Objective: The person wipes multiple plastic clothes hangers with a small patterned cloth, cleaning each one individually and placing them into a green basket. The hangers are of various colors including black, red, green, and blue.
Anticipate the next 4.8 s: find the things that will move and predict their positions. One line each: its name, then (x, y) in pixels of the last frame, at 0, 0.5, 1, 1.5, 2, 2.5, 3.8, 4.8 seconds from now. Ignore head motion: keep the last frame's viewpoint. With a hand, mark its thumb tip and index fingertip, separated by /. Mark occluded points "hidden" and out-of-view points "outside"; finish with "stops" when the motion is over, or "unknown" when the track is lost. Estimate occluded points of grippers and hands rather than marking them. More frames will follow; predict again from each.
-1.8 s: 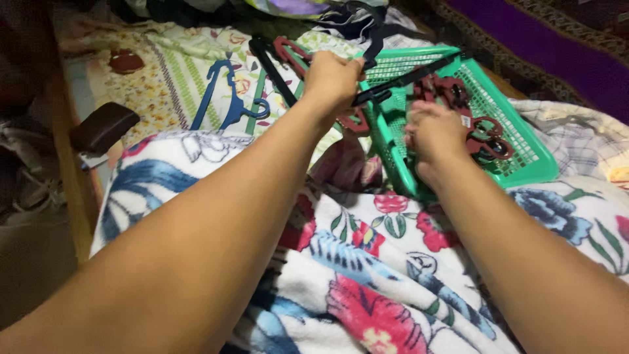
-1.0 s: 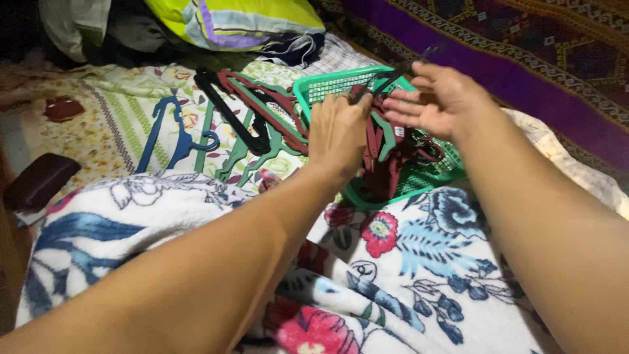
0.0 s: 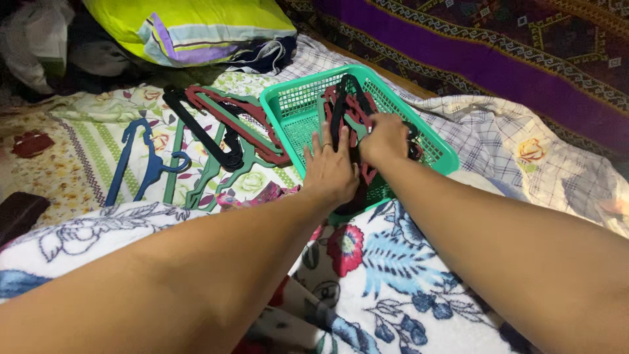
black plastic hanger: (366, 110) (371, 126) (364, 129) (362, 130) (338, 149) stops
blue plastic hanger: (140, 167) (140, 167) (140, 167) (140, 167) (140, 167) (140, 167) (135, 181) (146, 154)
green plastic basket: (356, 138) (356, 138) (356, 138) (356, 138) (374, 138) stops
stack of red, green and black hangers: (356, 140) (355, 141) (350, 141) (349, 145) (314, 164) stops
left hand: (356, 168)/(341, 128) (349, 163)/(325, 154) (341, 151)/(315, 126) (332, 132)/(314, 109) (241, 145)/(217, 131) (242, 138)/(232, 144) (187, 156)/(174, 167) (163, 135)/(138, 130)
right hand: (368, 139)/(374, 122) (374, 150)/(392, 145) (379, 153)/(401, 145) (388, 144)/(408, 144) (274, 118)/(275, 102) (261, 159)/(271, 149) (200, 167)/(180, 173) (214, 129)/(214, 131)

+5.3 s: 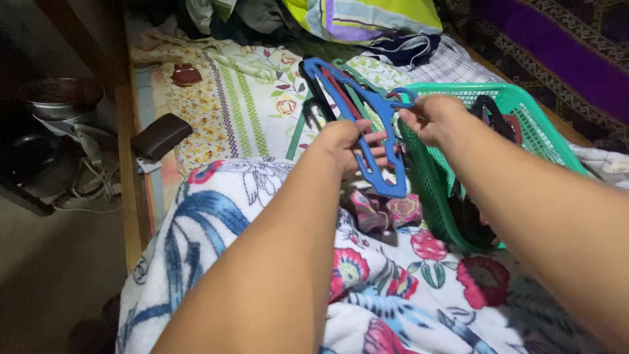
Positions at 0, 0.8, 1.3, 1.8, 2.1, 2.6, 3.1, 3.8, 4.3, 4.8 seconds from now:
blue plastic hanger: (362, 120) (319, 112) (353, 124) (349, 126) (367, 134) (335, 116) (348, 128) (367, 135) stops
small pink patterned cloth: (385, 210) (374, 201) (387, 186) (384, 187) (399, 180) (365, 212) (372, 208) (391, 196) stops
left hand: (362, 123)/(371, 121) (329, 116)/(333, 114) (353, 120)/(365, 116) (350, 127)/(360, 122) (364, 134)/(385, 130) (341, 120)/(347, 110) (349, 124)/(358, 121) (362, 135)/(375, 131) stops
right hand: (420, 99)/(413, 101) (388, 184)/(385, 182) (382, 131)/(383, 122) (375, 145)/(375, 140) (390, 125)/(391, 118) (368, 183)/(364, 172) (372, 166)/(371, 156) (391, 147)/(390, 140) (390, 152)/(389, 144) (392, 157)/(391, 149)

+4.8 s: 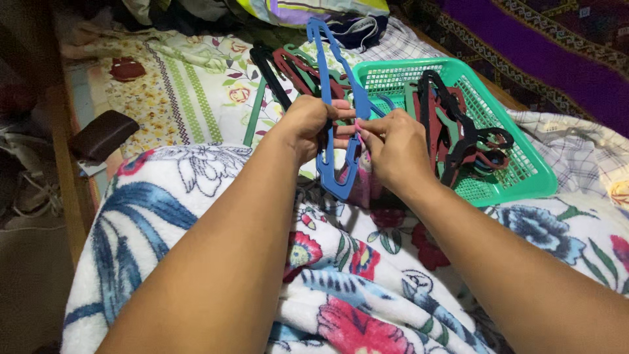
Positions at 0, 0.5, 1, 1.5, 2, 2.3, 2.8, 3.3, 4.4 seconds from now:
blue plastic hanger: (341, 106) (342, 104) (348, 98) (331, 122) (316, 112) (318, 113) (320, 114) (323, 116) (331, 114)
small pink patterned cloth: (364, 172) (366, 170) (368, 158) (363, 156) (359, 149) (357, 163) (359, 165) (368, 167) (372, 157)
left hand: (338, 109)/(348, 103) (339, 107)/(350, 103) (339, 105)/(351, 102) (341, 100)/(344, 104) (328, 90)/(317, 97) (320, 98)/(312, 94) (327, 98)/(319, 98) (333, 99)/(328, 103) (342, 106)/(336, 109)
right hand: (365, 131)/(364, 122) (366, 126)/(364, 115) (373, 106)/(375, 93) (356, 116)/(353, 102) (362, 111)/(358, 95) (350, 111)/(348, 100) (364, 119)/(361, 106) (380, 120)/(376, 108) (374, 103)/(370, 95)

